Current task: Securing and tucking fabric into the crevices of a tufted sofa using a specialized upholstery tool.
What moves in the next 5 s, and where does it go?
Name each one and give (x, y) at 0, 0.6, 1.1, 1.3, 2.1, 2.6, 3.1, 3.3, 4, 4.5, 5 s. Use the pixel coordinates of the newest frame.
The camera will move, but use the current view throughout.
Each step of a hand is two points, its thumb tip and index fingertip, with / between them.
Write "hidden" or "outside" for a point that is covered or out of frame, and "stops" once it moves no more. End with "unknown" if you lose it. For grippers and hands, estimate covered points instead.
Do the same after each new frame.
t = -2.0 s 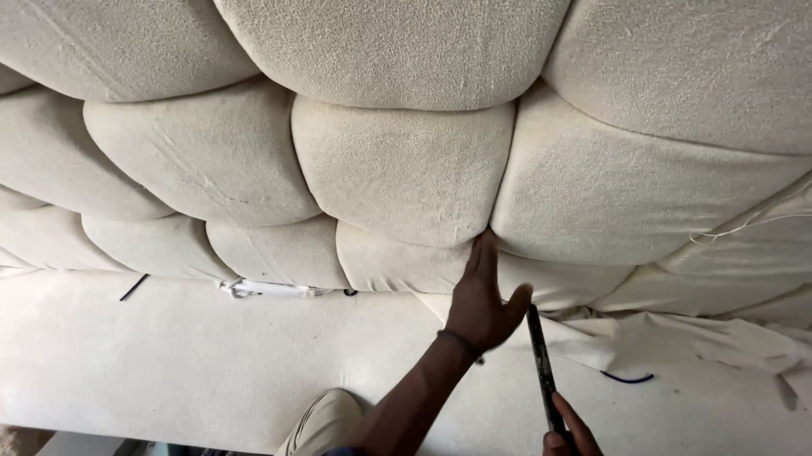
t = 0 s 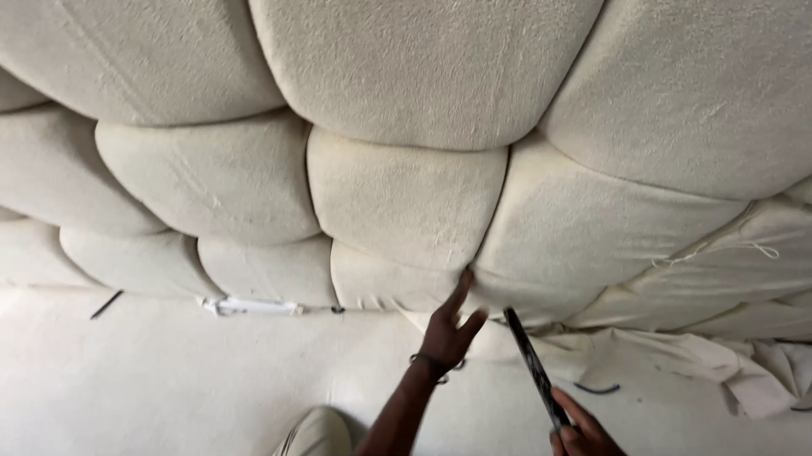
black metal upholstery tool: hidden (540, 387) (533, 386) (536, 373) (532, 380) (503, 383) (518, 377) (513, 379) (468, 378) (481, 336) (475, 315)
left hand: (484, 312)/(467, 279) (530, 276)/(487, 240) (516, 294)/(483, 241) (505, 313)/(475, 258) (415, 318)/(421, 285) (460, 320)/(454, 259) (457, 330)/(469, 280) (468, 312)/(475, 261) (450, 410)/(454, 402) (526, 430)/(484, 350) (512, 377)/(473, 323)

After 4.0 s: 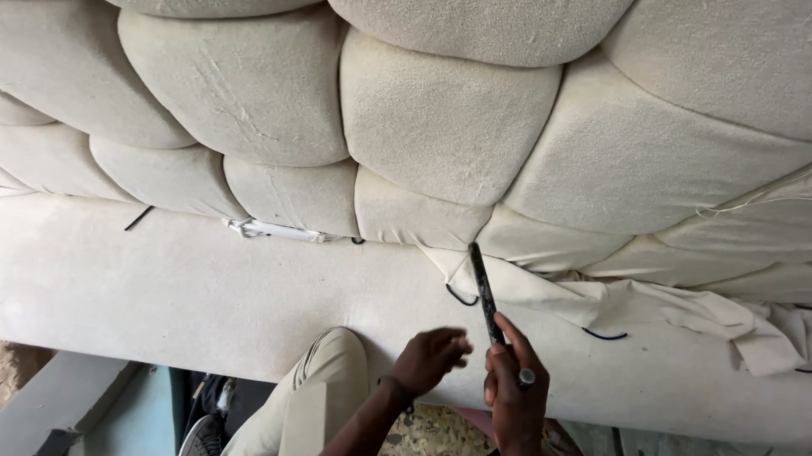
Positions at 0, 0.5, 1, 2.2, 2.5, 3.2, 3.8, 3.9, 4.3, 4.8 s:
black metal upholstery tool: (488, 308) (506, 269) (500, 251) (506, 258) (503, 232) (512, 313) (522, 298) (522, 300) (529, 302) (521, 284)
left hand: (466, 335)/(469, 330) (546, 353)/(509, 282) (534, 308)/(499, 257) (562, 336)/(507, 257) (557, 307)/(506, 236) (494, 230)/(500, 204) (498, 236)/(498, 192) (502, 232)/(501, 196) (502, 241)/(504, 206) (488, 256)/(490, 201)
right hand: (500, 346)/(499, 313) (506, 334)/(511, 297) (476, 389)/(483, 356) (477, 307)/(489, 277) (486, 291)/(499, 259) (510, 342)/(520, 308) (528, 348)/(533, 311) (528, 342)/(533, 304) (535, 349)/(538, 311) (527, 340)/(530, 302)

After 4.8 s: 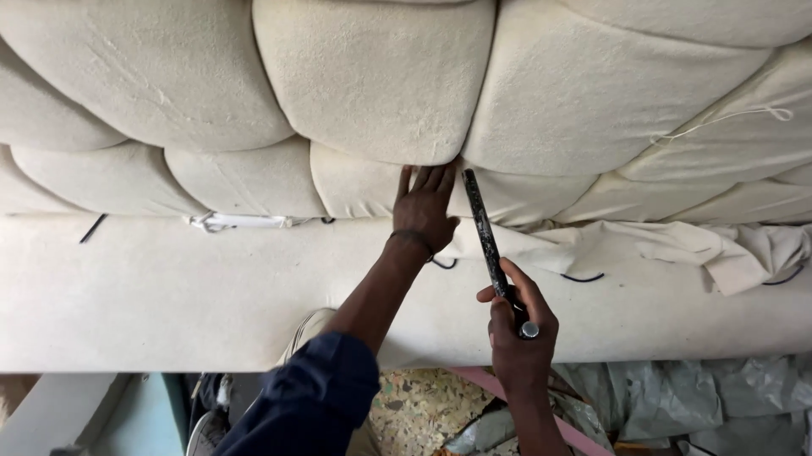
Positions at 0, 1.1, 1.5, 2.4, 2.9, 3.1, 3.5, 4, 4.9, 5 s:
black metal upholstery tool: (490, 248) (467, 225) (458, 219) (463, 200) (462, 198) (459, 191) (456, 179) (455, 178) (463, 182) (463, 178)
left hand: (460, 224)/(453, 168) (440, 205)/(458, 168) (506, 283)/(451, 222) (501, 247)/(468, 206) (493, 239)/(467, 197) (479, 231)/(449, 183) (455, 207)/(451, 172) (480, 209)/(466, 176) (473, 187)/(463, 195) (463, 192)/(459, 201)
right hand: (501, 304)/(501, 265) (467, 257)/(476, 229) (468, 280)/(455, 251) unknown

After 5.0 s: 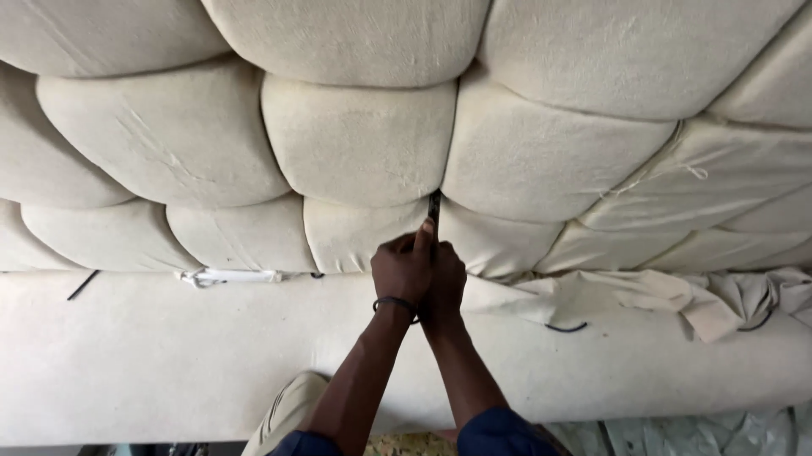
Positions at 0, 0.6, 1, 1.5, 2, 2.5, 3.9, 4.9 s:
left hand: (431, 224)/(430, 234) (432, 223)/(434, 237) (427, 214)/(431, 228) (421, 213)/(426, 240) (422, 209)/(433, 239) (424, 211)/(431, 240) (425, 211)/(421, 226) (447, 221)/(432, 233)
right hand: (409, 249)/(427, 244) (417, 251)/(433, 256) (420, 244)/(432, 246) (428, 245)/(426, 216) (432, 246)/(429, 216) (432, 254)/(430, 220) (431, 247)/(434, 242) (428, 244)/(431, 214)

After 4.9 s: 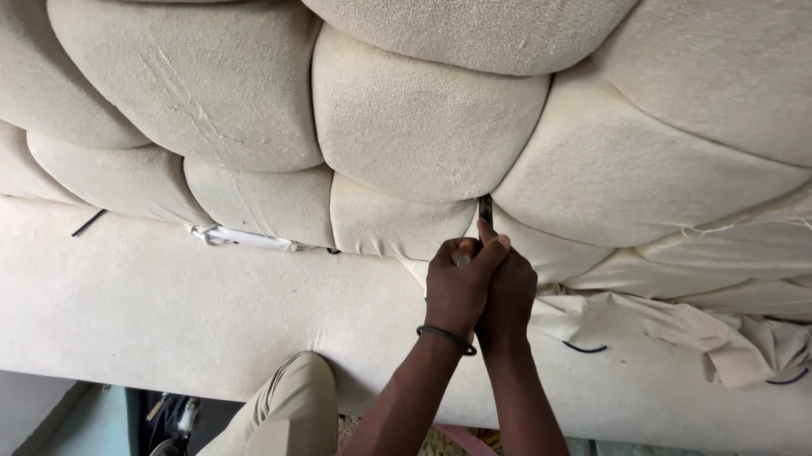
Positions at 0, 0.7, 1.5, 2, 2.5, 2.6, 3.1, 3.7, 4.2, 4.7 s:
black metal upholstery tool: (486, 217) (492, 240) (479, 244) (480, 239) (473, 237) (471, 236) (472, 239) (474, 238) (473, 235) (486, 239)
left hand: (509, 241)/(480, 245) (450, 265)/(443, 225) (437, 251)/(439, 211) (438, 248)/(441, 205) (454, 250)/(459, 197) (435, 248)/(448, 204) (358, 218)/(362, 181) (382, 215)/(382, 193) (396, 224)/(399, 191) (443, 247)/(455, 200)
right hand: (472, 255)/(481, 222) (491, 247)/(494, 225) (484, 259)/(487, 229) (491, 249)/(490, 222) (481, 250)/(479, 222) (482, 252)/(477, 224) (484, 253)/(477, 227) (488, 260)/(475, 252) (485, 250)/(478, 243) (501, 245)/(493, 230)

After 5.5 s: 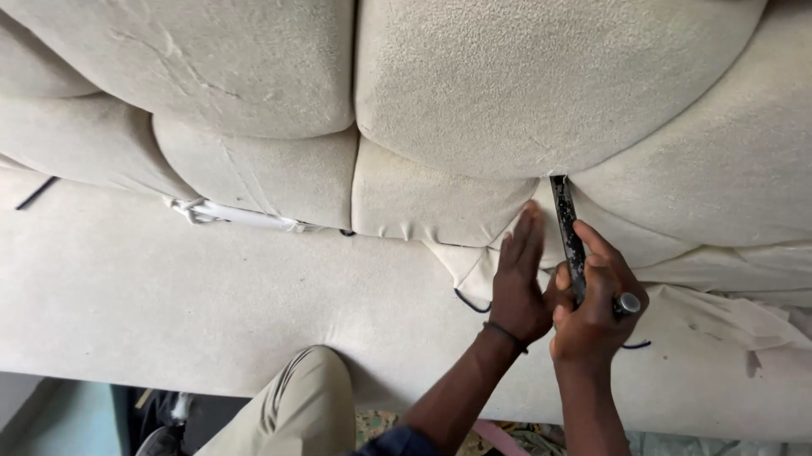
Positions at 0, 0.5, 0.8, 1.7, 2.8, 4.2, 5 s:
left hand: (562, 267)/(547, 212) (556, 247)/(541, 200) (548, 255)/(524, 211) (551, 249)/(531, 201) (532, 258)/(501, 233) (387, 225)/(380, 224) (364, 223)/(351, 207)
right hand: (588, 261)/(578, 221) (576, 254)/(565, 223) (575, 255)/(561, 222) (602, 258)/(577, 224) (606, 258)/(574, 224) (609, 261)/(588, 226) (620, 256)/(595, 223)

